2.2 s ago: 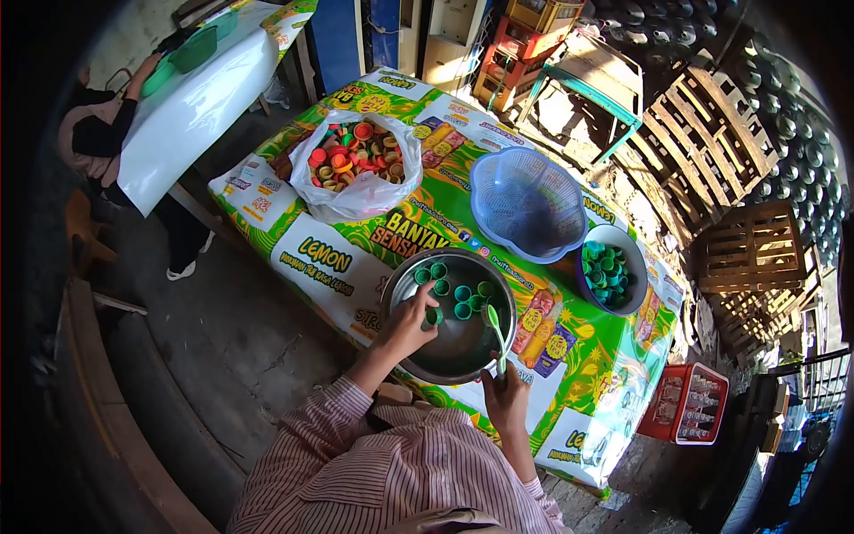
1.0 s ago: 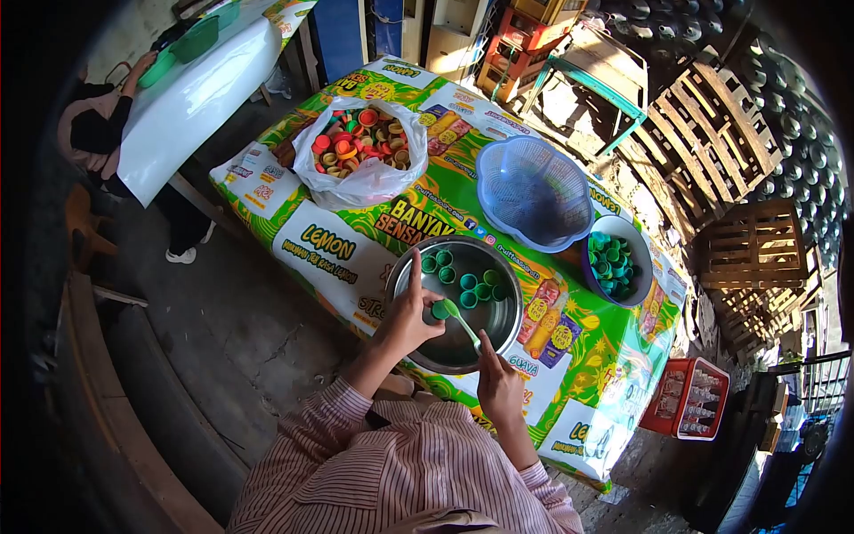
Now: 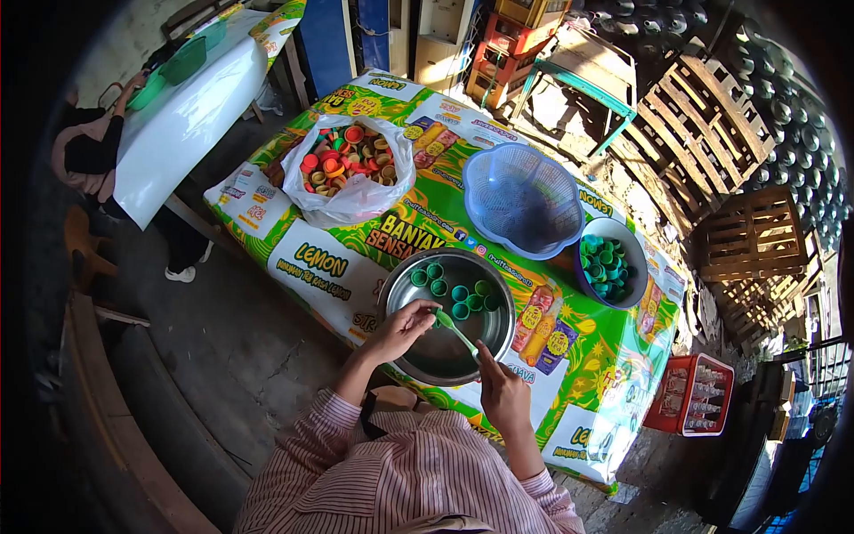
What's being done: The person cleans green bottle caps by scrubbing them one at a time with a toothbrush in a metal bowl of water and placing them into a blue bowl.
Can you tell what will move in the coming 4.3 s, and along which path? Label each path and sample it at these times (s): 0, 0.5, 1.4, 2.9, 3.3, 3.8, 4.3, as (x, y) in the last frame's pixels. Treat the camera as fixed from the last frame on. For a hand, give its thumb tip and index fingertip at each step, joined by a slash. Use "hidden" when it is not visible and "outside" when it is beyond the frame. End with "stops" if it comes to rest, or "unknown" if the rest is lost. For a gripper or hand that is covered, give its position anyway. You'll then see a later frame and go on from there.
green and white toothbrush: (460, 335) (466, 336) (453, 347) (452, 338) (456, 343) (455, 359) (472, 343)
green bottle cap: (436, 318) (438, 316) (431, 326) (425, 320) (426, 329) (431, 341) (438, 326)
left hand: (432, 318)/(441, 308) (438, 327)/(439, 315) (424, 307)/(437, 332) (420, 301)/(418, 329) (430, 307)/(428, 343) (450, 324)/(436, 350) (451, 311)/(439, 336)
right hand: (484, 370)/(482, 343) (486, 372)/(484, 344) (483, 378)/(481, 350) (484, 367)/(476, 341) (491, 367)/(480, 340) (502, 377)/(482, 352) (519, 364)/(503, 341)

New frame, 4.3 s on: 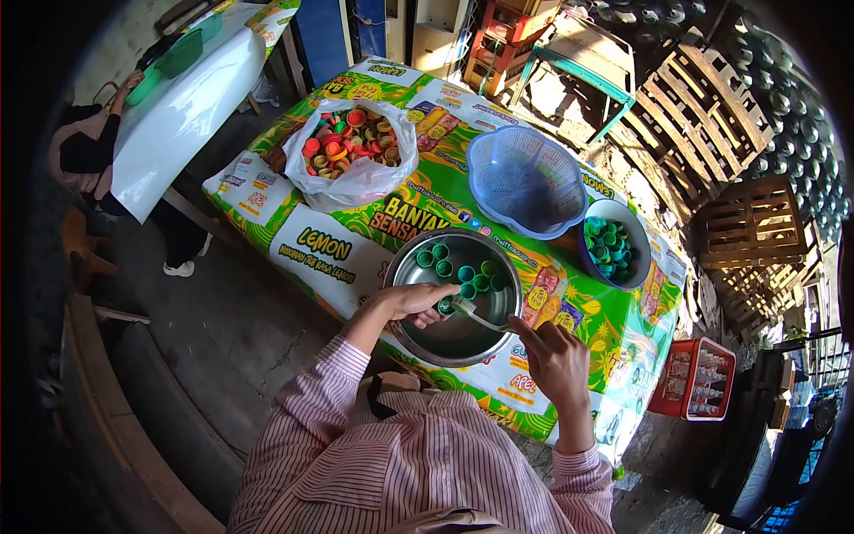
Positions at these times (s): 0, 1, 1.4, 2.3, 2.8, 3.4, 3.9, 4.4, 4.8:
green and white toothbrush: (482, 320) (488, 314) (509, 313) (621, 258) (602, 251) (529, 319) (518, 320) (473, 313) (467, 320)
green bottle cap: (446, 306) (438, 289) (451, 293) hidden hidden hidden hidden hidden hidden
teal-green bottle cap: (468, 290) (468, 290) (468, 290) (468, 290) (467, 290) (444, 299) stops
left hand: (459, 290)/(447, 316) (445, 297)/(442, 273) (449, 303)/(456, 278) (446, 336)/(443, 302) (463, 303)/(464, 287) (442, 306)/(442, 290) (441, 308)/(449, 270) (445, 309)/(416, 240) (446, 311)/(405, 242)
right hand: (529, 341)/(514, 318) (508, 350)/(507, 324) (522, 351)/(527, 327) (608, 275)/(611, 286) (562, 280)/(595, 250) (508, 342)/(523, 320) (499, 349)/(511, 327) (492, 345)/(494, 319) (489, 352)/(487, 327)

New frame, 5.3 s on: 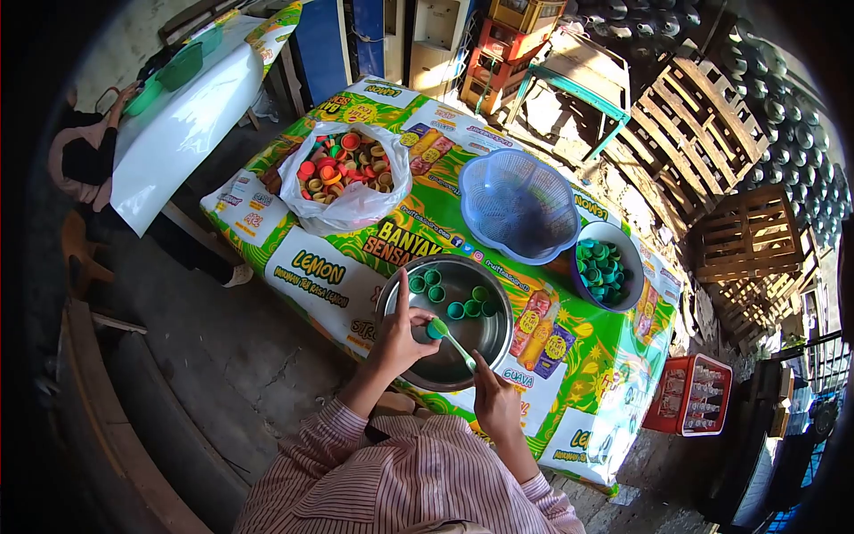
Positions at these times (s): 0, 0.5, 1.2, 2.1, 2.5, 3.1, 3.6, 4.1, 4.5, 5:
green and white toothbrush: (456, 344) (460, 341) (479, 336) (464, 341) (462, 342) (467, 342) (462, 350) (462, 354) (464, 360) (477, 353)
left hand: (436, 338)/(397, 270) (432, 337)/(389, 270) (439, 331)/(403, 268) (435, 329)/(444, 306) (422, 314)/(434, 331) (437, 329)/(444, 315) (433, 320)/(440, 332) (437, 319)/(442, 338) (441, 323)/(441, 344) (430, 298)/(430, 322)
right hand: (479, 376)/(480, 351) (475, 377)/(476, 353) (490, 369)/(494, 346) (475, 376)/(472, 363) (481, 372)/(483, 349) (482, 375)/(481, 363) (486, 375)/(483, 356) (489, 379)/(486, 360) (494, 383)/(491, 364) (508, 382)/(508, 362)

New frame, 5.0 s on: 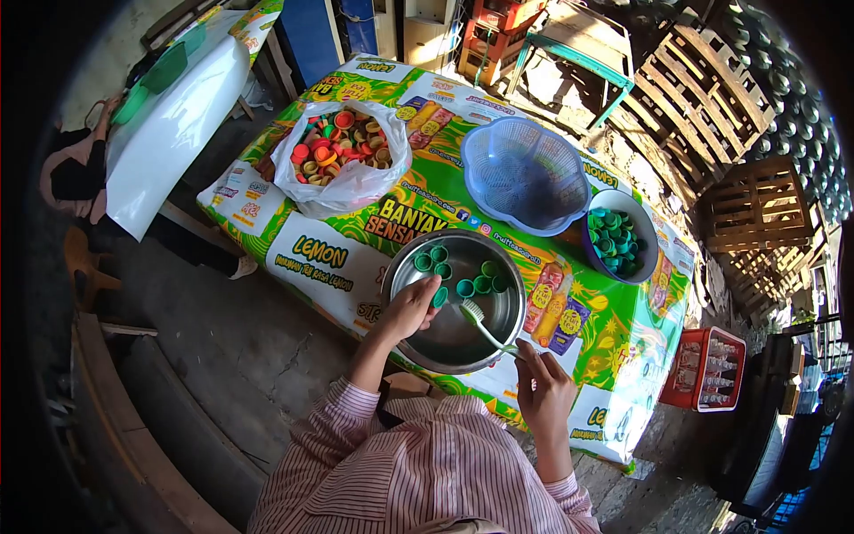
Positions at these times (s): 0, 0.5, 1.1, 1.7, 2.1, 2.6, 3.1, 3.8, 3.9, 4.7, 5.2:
green and white toothbrush: (488, 334) (504, 326) (499, 307) (642, 257) (547, 328) (546, 332) (521, 330) (483, 326) (488, 322) (481, 327) (488, 325)
teal-green bottle cap: (439, 296) (440, 317) (484, 330) hidden hidden hidden hidden hidden hidden hidden hidden
teal-green bottle cap: (464, 288) (464, 288) (464, 288) (464, 288) (465, 293) (446, 316) (446, 312) (454, 316) stops
left hand: (436, 277)/(438, 302) (443, 323)/(447, 306) (485, 349)/(481, 293) (462, 305)/(464, 276) (465, 303)/(472, 283) (441, 325)/(450, 307) (447, 328)/(451, 269) (455, 329)/(429, 265) (455, 331)/(428, 264) (451, 332)/(421, 255) (455, 329)/(421, 255)
right hand: (522, 363)/(522, 342) (522, 367)/(524, 351) (487, 342)/(494, 336) (622, 289)/(648, 273) (545, 355)/(559, 336) (540, 357)/(550, 340) (519, 362)/(531, 340) (494, 370)/(499, 338) (499, 370)/(504, 336) (498, 373)/(499, 339) (505, 368)/(509, 335)

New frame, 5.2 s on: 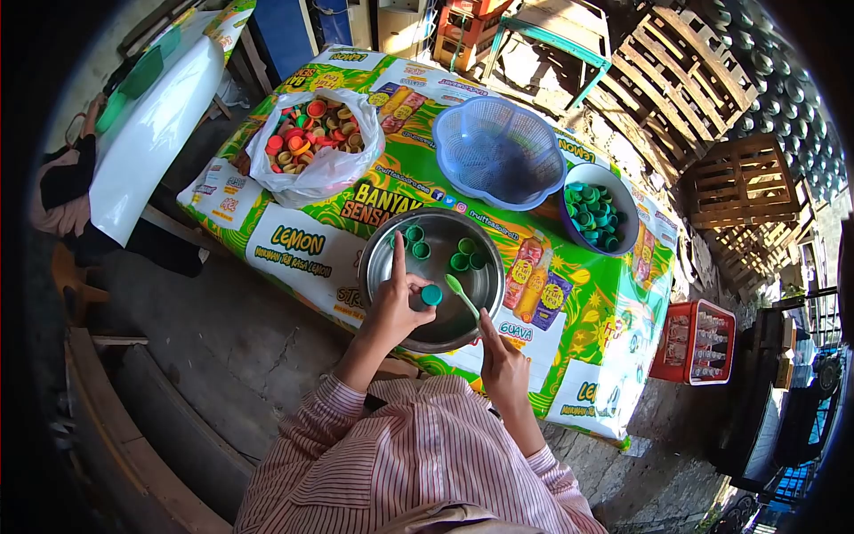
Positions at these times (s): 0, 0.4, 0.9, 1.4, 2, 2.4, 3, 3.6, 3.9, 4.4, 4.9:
green and white toothbrush: (466, 300) (482, 294) (450, 309) (451, 307) (456, 304) (456, 305) (446, 313) (445, 313) (447, 310) (451, 308) (453, 312)
left hand: (433, 306)/(394, 233) (425, 289)/(432, 268) (423, 285)/(433, 275) (423, 285)/(435, 278) (415, 277)/(434, 285) (419, 275)/(438, 282) (418, 276)/(432, 287) (410, 271)/(426, 288) (412, 278)/(423, 285) (413, 271)/(431, 279) (422, 279)/(421, 303)
right hand: (487, 343)/(487, 309) (495, 342)/(499, 309) (478, 348)/(470, 317) (465, 353)/(463, 325) (483, 342)/(478, 310) (481, 344)/(478, 312) (484, 351)/(470, 318) (463, 354)/(462, 329) (472, 347)/(469, 315) (473, 350)/(470, 315) (493, 342)/(478, 310)

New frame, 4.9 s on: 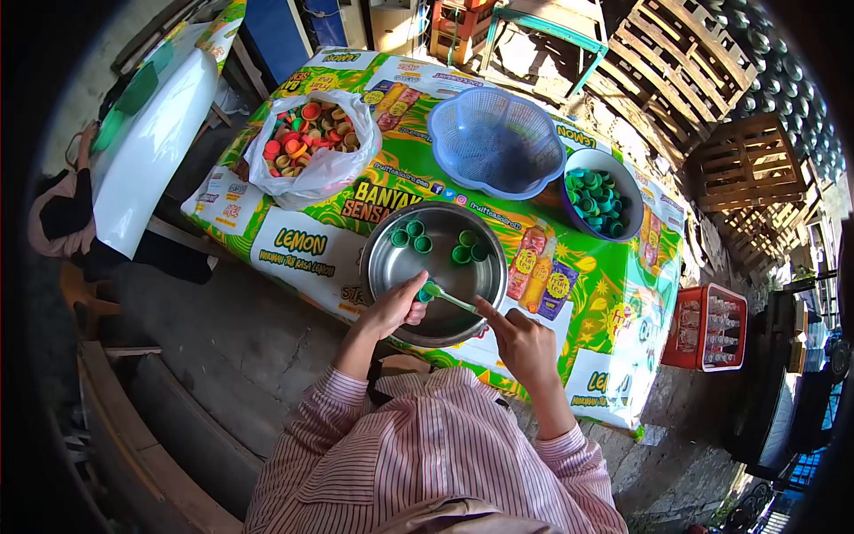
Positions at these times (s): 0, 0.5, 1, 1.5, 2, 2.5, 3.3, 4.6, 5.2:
green and white toothbrush: (455, 300) (488, 287) (481, 292) (489, 271) (609, 167) (565, 270) (519, 296) (435, 293) (462, 282)
teal-green bottle cap: (424, 292) (423, 259) (423, 275) (458, 298) hidden hidden hidden hidden hidden
green bottle cap: (460, 254) (460, 254) (460, 254) (460, 254) (460, 254) (460, 254) (434, 271) (413, 281) (421, 278)
left hand: (423, 269)/(422, 294) (431, 265)/(421, 251) (425, 287)/(425, 262) (459, 313)/(458, 285) (437, 290)/(416, 248) (439, 268)/(435, 244) (439, 283)/(439, 250) (422, 291)/(379, 223) (428, 288)/(399, 238)
right hand: (497, 330)/(479, 297) (522, 317)/(523, 291) (509, 323)/(510, 304) (473, 310)/(473, 301) (600, 195)/(606, 205) (539, 286)/(541, 281) (501, 316)/(501, 307) (464, 320)/(458, 295) (479, 319)/(477, 296)

